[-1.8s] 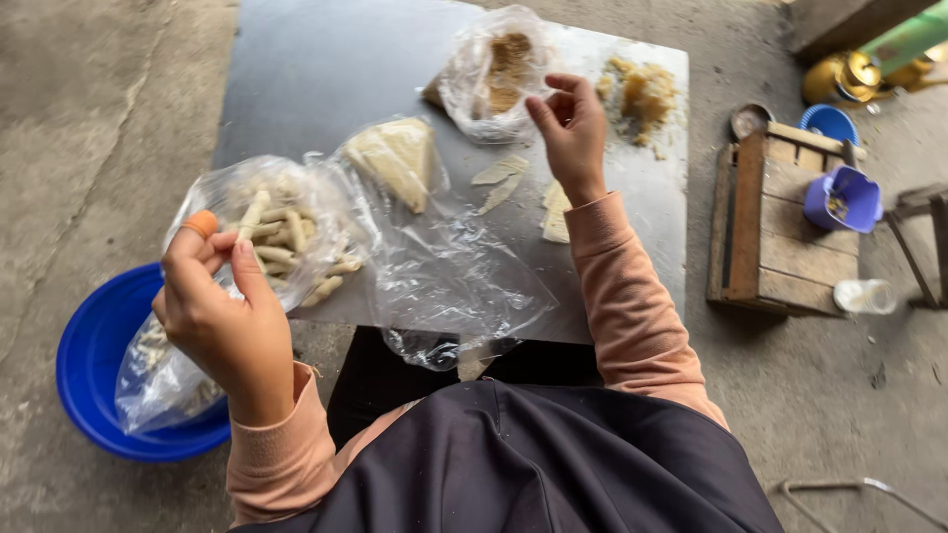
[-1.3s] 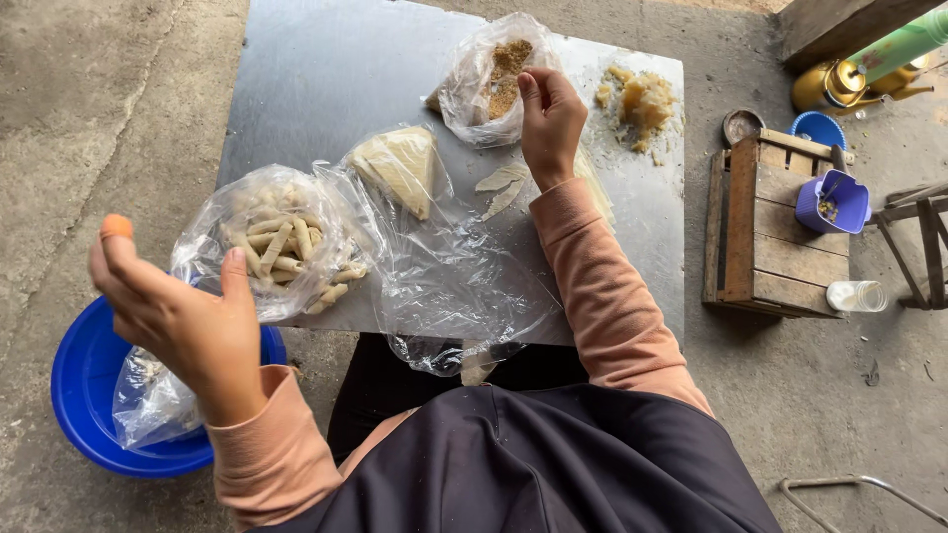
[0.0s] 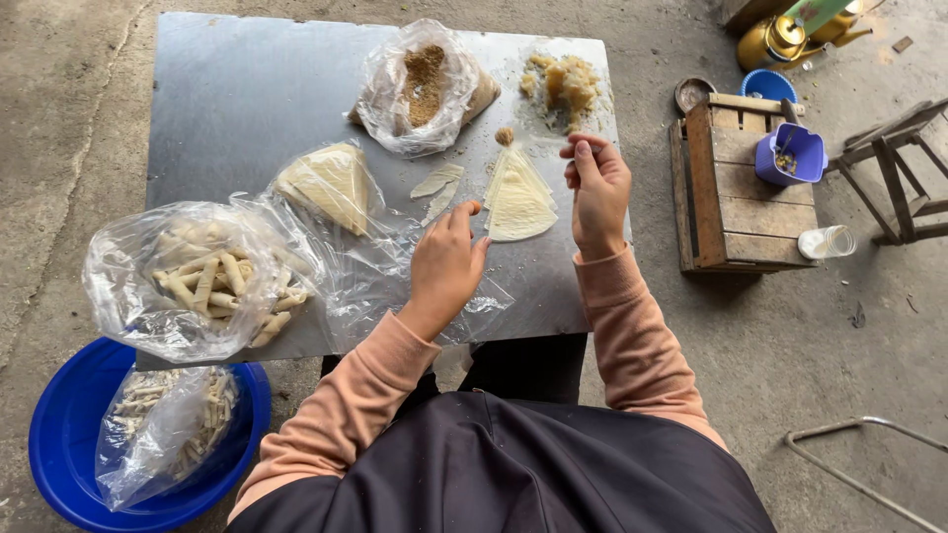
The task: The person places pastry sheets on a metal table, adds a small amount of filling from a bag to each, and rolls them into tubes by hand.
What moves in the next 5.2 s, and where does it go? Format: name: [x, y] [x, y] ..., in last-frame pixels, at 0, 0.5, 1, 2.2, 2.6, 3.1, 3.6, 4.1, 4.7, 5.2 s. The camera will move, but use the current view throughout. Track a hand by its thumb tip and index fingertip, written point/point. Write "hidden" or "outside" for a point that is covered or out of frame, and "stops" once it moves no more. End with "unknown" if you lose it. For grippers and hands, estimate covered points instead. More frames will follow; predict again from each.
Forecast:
clear plastic spoon: [536, 142] [544, 209] [554, 201] hidden hidden hidden hidden hidden hidden hidden
triangular pastry sheet: [517, 198] [517, 198] [517, 198] [511, 189] [511, 185] [510, 184] [508, 176] [504, 185] stops
left hand: [488, 240]/[477, 204] [499, 229]/[494, 195] [508, 226]/[505, 193] [516, 222]/[518, 201] [513, 234]/[519, 205] [508, 223]/[517, 204] [508, 206]/[512, 179] [504, 207]/[511, 197] [511, 201]/[503, 188] [504, 189]/[511, 176]
right hand: [582, 145]/[571, 139] [575, 204]/[569, 198] [598, 199]/[592, 193] [540, 219]/[549, 211] [528, 222]/[528, 207] [527, 224]/[520, 213] [522, 208]/[523, 197] [523, 214]/[524, 209] [518, 196]/[523, 189] [521, 194]/[525, 189]

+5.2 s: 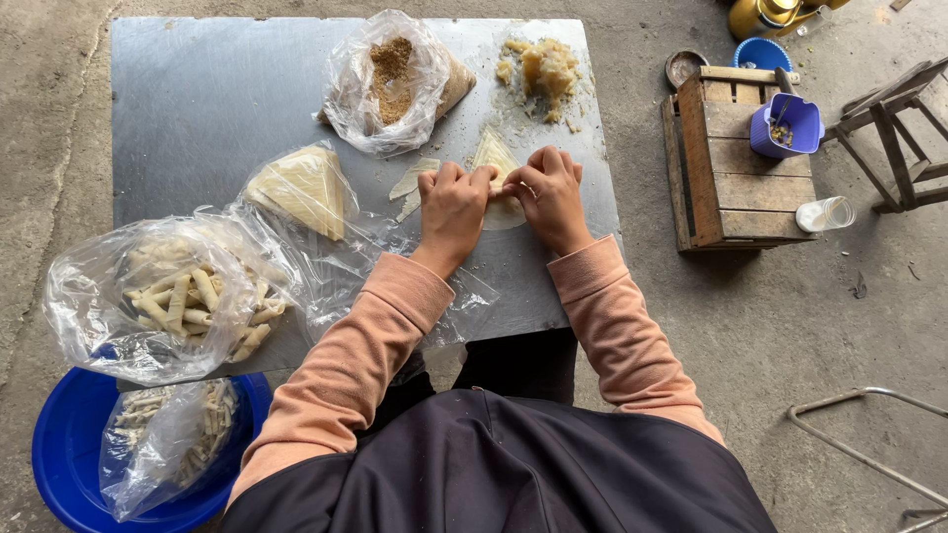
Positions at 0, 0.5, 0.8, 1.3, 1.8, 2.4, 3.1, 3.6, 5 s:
clear plastic spoon: hidden hidden hidden hidden hidden hidden [425, 61] [403, 65] [465, 85]
triangular pastry sheet: [499, 182] [493, 182] [496, 177] [495, 173] [488, 167] [306, 236] hidden hidden hidden
left hand: [488, 186]/[495, 172] [491, 184]/[490, 168] [489, 183]/[479, 161] [487, 187]/[480, 165] [481, 172]/[477, 153] [285, 255]/[268, 235] [149, 250]/[51, 225] [240, 241]/[197, 216] [480, 222]/[461, 183]
right hand: [507, 190]/[510, 184] [505, 188]/[506, 180] [501, 187]/[506, 176] [502, 181]/[510, 174] [495, 154]/[505, 143] [425, 114]/[440, 85] [427, 65]/[434, 51] [420, 57]/[422, 63] [516, 74]/[502, 78]

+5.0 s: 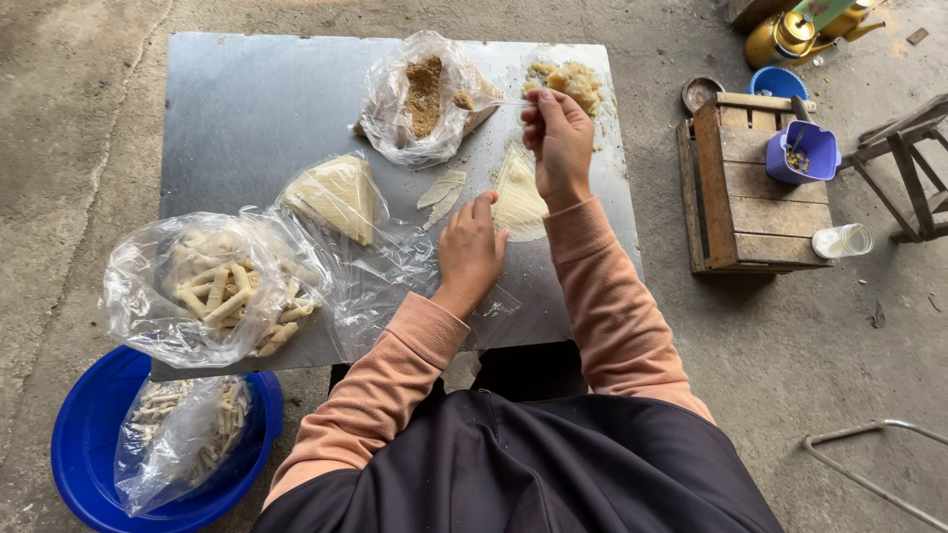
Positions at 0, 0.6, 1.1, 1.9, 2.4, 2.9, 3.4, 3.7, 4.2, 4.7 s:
clear plastic spoon: [496, 102] [541, 209] [556, 215] hidden hidden hidden hidden hidden hidden hidden
left hand: [506, 234]/[489, 196] [499, 223]/[489, 187] [504, 219]/[490, 183] [511, 234]/[515, 196] [515, 224]/[527, 199] [512, 223]/[530, 201] [509, 217]/[516, 187] [509, 207]/[509, 172] [510, 212]/[521, 190] [510, 206]/[508, 179]
right hand: [547, 93]/[533, 96] [581, 200]/[570, 201] [600, 208]/[592, 207] [549, 144]/[552, 134] [551, 222]/[558, 217] [545, 217]/[546, 212] [527, 224]/[525, 214] [518, 206]/[521, 201] [533, 218]/[527, 212] [519, 206]/[526, 197]

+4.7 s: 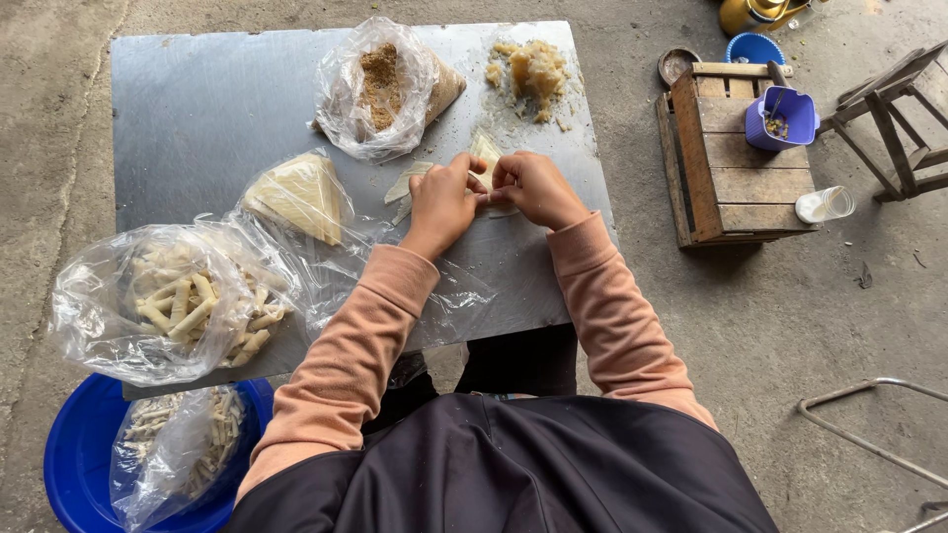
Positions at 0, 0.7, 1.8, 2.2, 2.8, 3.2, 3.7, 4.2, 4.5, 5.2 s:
clear plastic spoon: hidden hidden hidden hidden hidden hidden hidden [392, 91] [407, 90] [447, 87]
triangular pastry sheet: [484, 173] [489, 175] [492, 177] [490, 175] [467, 171] [385, 203] [172, 304] hidden hidden hidden
left hand: [486, 195]/[482, 168] [487, 192]/[486, 170] [489, 189]/[484, 167] [483, 181]/[473, 155] [455, 173]/[450, 146] [373, 209]/[353, 181] [162, 319]/[139, 302] [142, 262]/[94, 239] [108, 265]/[69, 254] [441, 245]/[430, 213]
right hand: [495, 195]/[501, 185] [501, 196]/[505, 186] [498, 192]/[502, 181] [498, 181]/[507, 170] [472, 171]/[479, 159] [429, 178]/[430, 141] [386, 128]/[393, 106] [396, 90]/[400, 87] [427, 88]/[421, 83] [498, 83]/[487, 79]

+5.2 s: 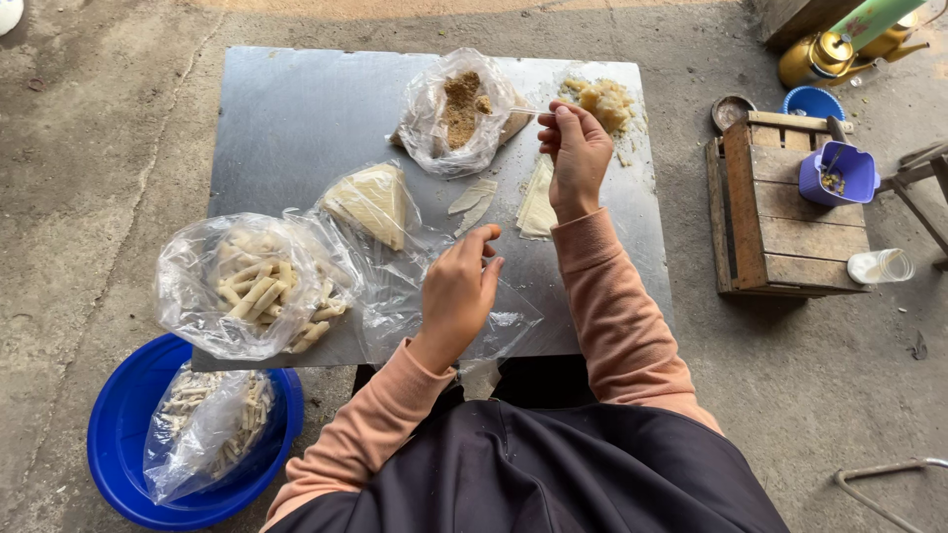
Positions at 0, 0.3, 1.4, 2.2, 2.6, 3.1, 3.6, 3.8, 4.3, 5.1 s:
clear plastic spoon: [514, 111] [570, 156] [591, 205] hidden hidden hidden hidden hidden hidden hidden
triangular pastry sheet: [538, 203] [538, 203] [538, 203] [546, 194] [548, 190] [548, 195] [546, 189] stops
left hand: [499, 261]/[493, 229] [530, 241]/[518, 203] [538, 218]/[536, 192] [536, 223]/[536, 190] [548, 240]/[551, 203] [545, 231]/[553, 208] [544, 231]/[553, 207] [542, 227]/[552, 204] [540, 215]/[548, 198] [543, 208]/[534, 186]
right hand: [565, 111]/[554, 106] [620, 157]/[609, 152] [632, 206]/[625, 200] [571, 131]/[574, 124] [574, 229]/[586, 222] [582, 212]/[586, 207] [575, 221]/[580, 220] [564, 218]/[561, 211] [559, 221]/[549, 215] [554, 210]/[554, 200]

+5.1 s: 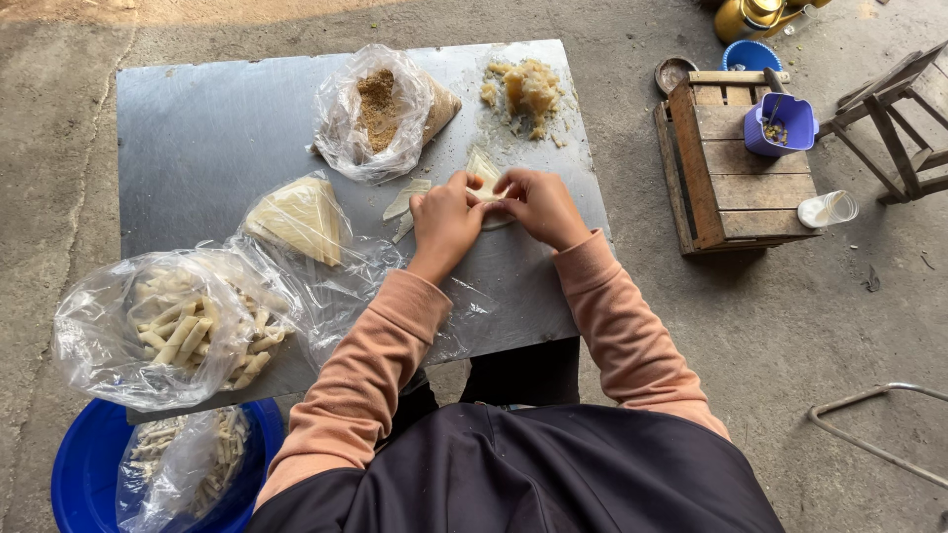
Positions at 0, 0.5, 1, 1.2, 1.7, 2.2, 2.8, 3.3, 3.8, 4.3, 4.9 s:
triangular pastry sheet: [484, 185] [487, 186] [489, 190] [490, 190] [489, 193] [489, 198] [477, 186] [487, 132] [364, 225] [221, 333] [221, 333]
left hand: [490, 205]/[478, 183] [488, 202]/[493, 189] [490, 206]/[488, 184] [490, 196]/[484, 179] [487, 198]/[485, 184] [486, 202]/[482, 184] [488, 221]/[458, 167] [483, 232]/[453, 173] [483, 234]/[455, 184] [469, 236]/[455, 194] [462, 240]/[454, 204]
right hand: [502, 205]/[501, 194] [502, 205]/[501, 204] [502, 206]/[502, 196] [500, 198]/[503, 191] [500, 198]/[500, 191] [501, 206]/[501, 197] [475, 162]/[494, 148] [481, 134]/[482, 124] [196, 307]/[181, 271] [406, 116]/[413, 107] [423, 117]/[418, 116]

